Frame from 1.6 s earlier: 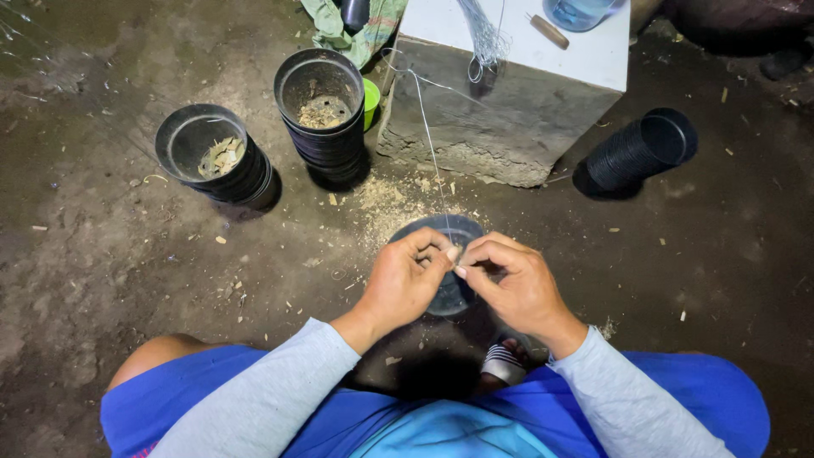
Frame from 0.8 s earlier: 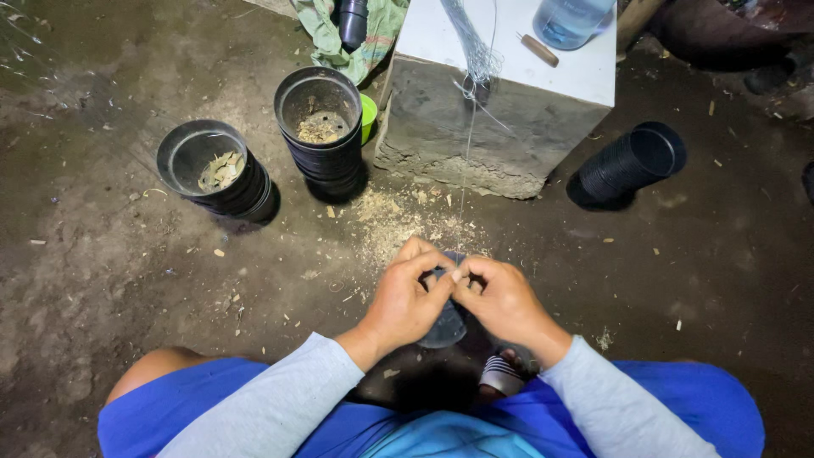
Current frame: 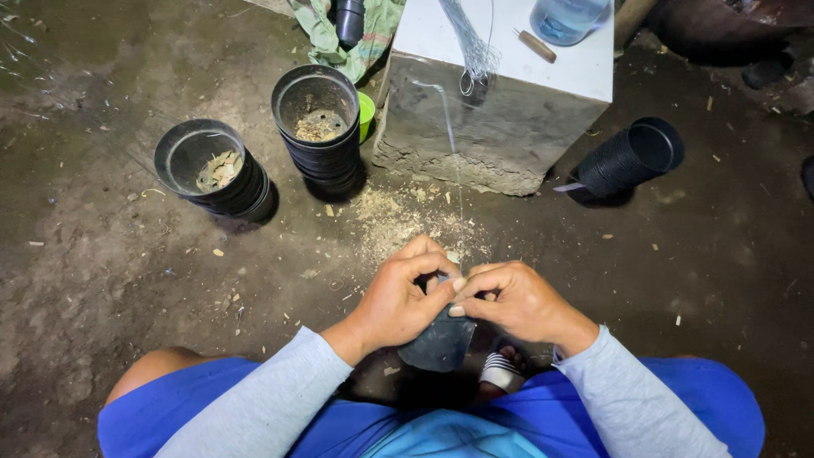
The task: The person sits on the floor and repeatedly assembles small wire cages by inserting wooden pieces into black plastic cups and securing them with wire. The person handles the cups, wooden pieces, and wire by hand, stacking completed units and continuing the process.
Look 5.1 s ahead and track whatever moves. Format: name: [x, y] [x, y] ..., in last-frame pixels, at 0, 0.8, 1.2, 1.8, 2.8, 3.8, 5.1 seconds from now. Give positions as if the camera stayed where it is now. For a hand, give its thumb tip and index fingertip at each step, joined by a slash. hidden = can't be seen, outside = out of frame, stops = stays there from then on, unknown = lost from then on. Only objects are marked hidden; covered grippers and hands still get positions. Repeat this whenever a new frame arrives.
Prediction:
black plastic pot: [439, 324] [439, 302] [430, 277] [420, 282] [451, 275] [453, 277] [437, 250]
three-strand wire hanger: [452, 140] [478, 97] [453, 88] [439, 114] [447, 132] [409, 139] [415, 133]
left hand: [456, 287]/[457, 280] [444, 261]/[441, 258] [411, 226]/[414, 226] [370, 203]/[376, 206] [447, 258]/[450, 248] [443, 256]/[451, 246] [450, 282]/[447, 273]
right hand: [456, 311]/[458, 306] [563, 201]/[602, 160] [571, 195]/[565, 195] [515, 222]/[504, 222] [494, 235]/[486, 227] [472, 253]/[472, 246] [459, 281]/[463, 274]

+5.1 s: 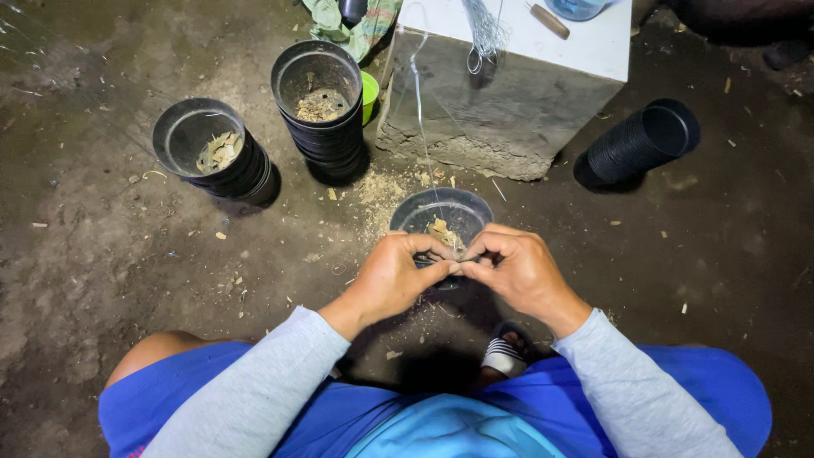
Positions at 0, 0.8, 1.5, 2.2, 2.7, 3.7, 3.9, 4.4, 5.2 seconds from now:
black plastic pot: [441, 235] [438, 265] [435, 279] [442, 288] [432, 260] [389, 258] [375, 264] [281, 223] [179, 134]
three-strand wire hanger: [420, 112] [455, 116] [396, 120] [401, 120] [392, 125] [339, 207] [357, 213] [157, 151] [2, 59]
left hand: [454, 268]/[451, 259] [462, 266]/[458, 244] [446, 245]/[443, 243] [448, 257]/[449, 255] [374, 199]/[356, 188] [333, 192]/[344, 186] [347, 205]/[362, 201] [106, 109]/[131, 104] outside
right hand: [464, 267]/[468, 260] [468, 255]/[467, 256] [453, 269]/[454, 268] [460, 279]/[455, 267] [451, 282]/[451, 279] [398, 297]/[399, 290] [387, 312]/[383, 281] [313, 261]/[293, 244] [158, 164]/[172, 158]

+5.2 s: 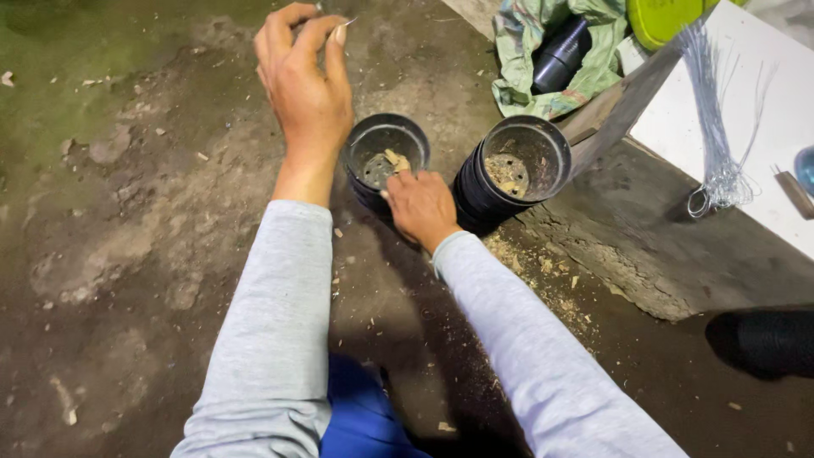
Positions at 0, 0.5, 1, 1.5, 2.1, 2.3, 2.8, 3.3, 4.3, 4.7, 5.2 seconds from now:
three-strand wire hanger: [350, 83] [352, 84] [371, 94] hidden hidden hidden hidden hidden hidden hidden hidden
three-strand wire hanger: hidden hidden hidden hidden hidden hidden hidden [812, 161] outside outside outside
bundle of silver wires: [712, 127] [712, 127] [712, 127] [712, 127] [712, 127] [712, 127] [712, 127] [677, 127] [720, 132] [717, 138] [717, 138]
left hand: [343, 33]/[339, 22] [344, 41]/[334, 14] [361, 79]/[279, 34] [513, 149]/[512, 70] [593, 195]/[616, 129] [630, 241]/[657, 191] [789, 254]/[737, 207] [800, 209]/[774, 181] outside/[811, 165] outside outside
right hand: [381, 192]/[392, 189] [485, 193]/[494, 175] [771, 223]/[763, 225] outside outside outside outside outside/[798, 212] outside outside outside

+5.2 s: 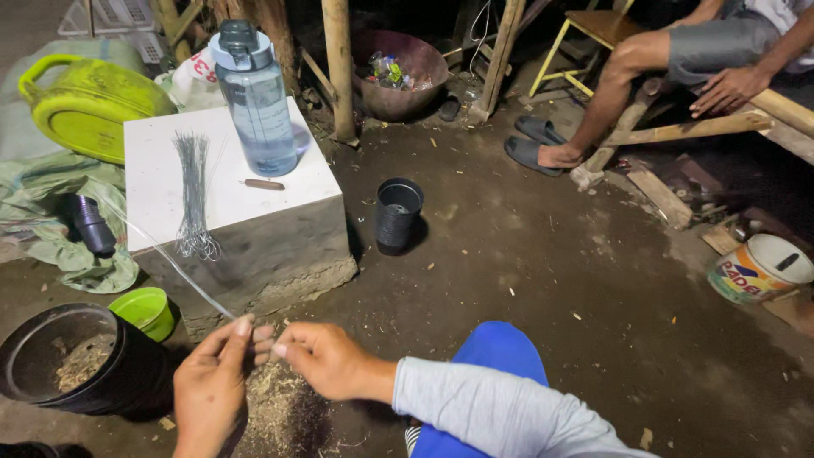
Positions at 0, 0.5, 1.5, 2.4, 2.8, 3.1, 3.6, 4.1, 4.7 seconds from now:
three-strand wire hanger: [203, 295] [166, 359] [158, 451] outside outside [208, 451] [245, 389] [249, 366] [195, 436]
left hand: [243, 330]/[254, 321] [176, 364]/[190, 359] [98, 400]/[115, 386] [218, 413]/[220, 402] [240, 417]/[239, 406] [242, 413]/[244, 403] [242, 405]/[252, 395] [218, 403]/[222, 398] [220, 437]/[221, 417]
right hand: [280, 350]/[284, 362] [273, 420]/[281, 418] outside [240, 404]/[220, 382] [253, 408]/[249, 397] [247, 408]/[253, 398] [268, 320]/[269, 313] [291, 320]/[290, 311] [254, 408]/[252, 401]

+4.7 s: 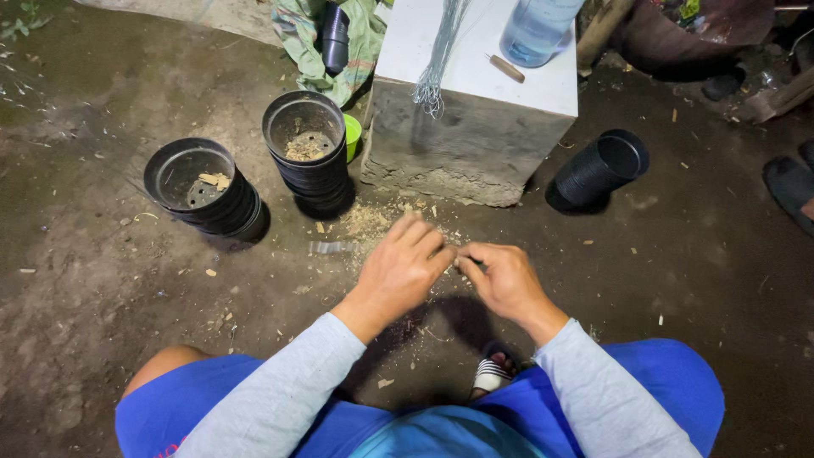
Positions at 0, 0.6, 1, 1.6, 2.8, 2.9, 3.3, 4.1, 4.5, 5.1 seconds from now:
three-strand wire hanger: [413, 251] [433, 262] [442, 261] [444, 260] [438, 264] [439, 263] [447, 263] [397, 231] [362, 243] [425, 254]
left hand: [441, 264]/[452, 249] [407, 214]/[407, 202] [419, 223]/[423, 207] [440, 250]/[445, 225] [434, 236]/[435, 211] [435, 237]/[435, 211] [431, 234]/[432, 205] [376, 189]/[373, 169] [359, 194]/[365, 173] [427, 252]/[435, 234]
right hand: [457, 260]/[456, 253] [443, 267]/[435, 261] [453, 258]/[446, 256] [461, 243]/[455, 235] [450, 264]/[444, 269] [446, 265]/[443, 271] [452, 256]/[450, 264] [446, 298]/[435, 289] [471, 267]/[468, 265] [466, 222]/[461, 218]

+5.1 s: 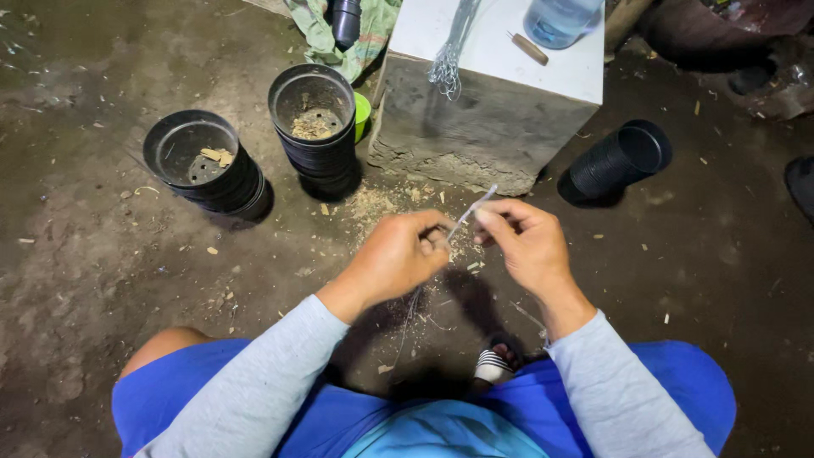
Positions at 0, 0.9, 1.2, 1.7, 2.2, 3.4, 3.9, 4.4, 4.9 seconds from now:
three-strand wire hanger: [439, 248] [474, 260] [475, 260] [479, 246] [481, 260] [478, 255] [436, 204] [376, 150] [434, 163]
left hand: [442, 246]/[451, 227] [471, 265]/[484, 236] [470, 257]/[482, 232] [476, 251]/[478, 240] [468, 252]/[473, 242] [474, 246]/[475, 238] [436, 183]/[439, 180] [355, 129]/[361, 124] [316, 112]/[318, 105]
right hand: [485, 215]/[479, 210] [513, 211]/[502, 218] [525, 210]/[512, 219] [509, 209]/[499, 213] [513, 208]/[504, 215] [498, 223]/[489, 233] [466, 234]/[461, 212] [439, 286]/[437, 282] [450, 270]/[445, 267]

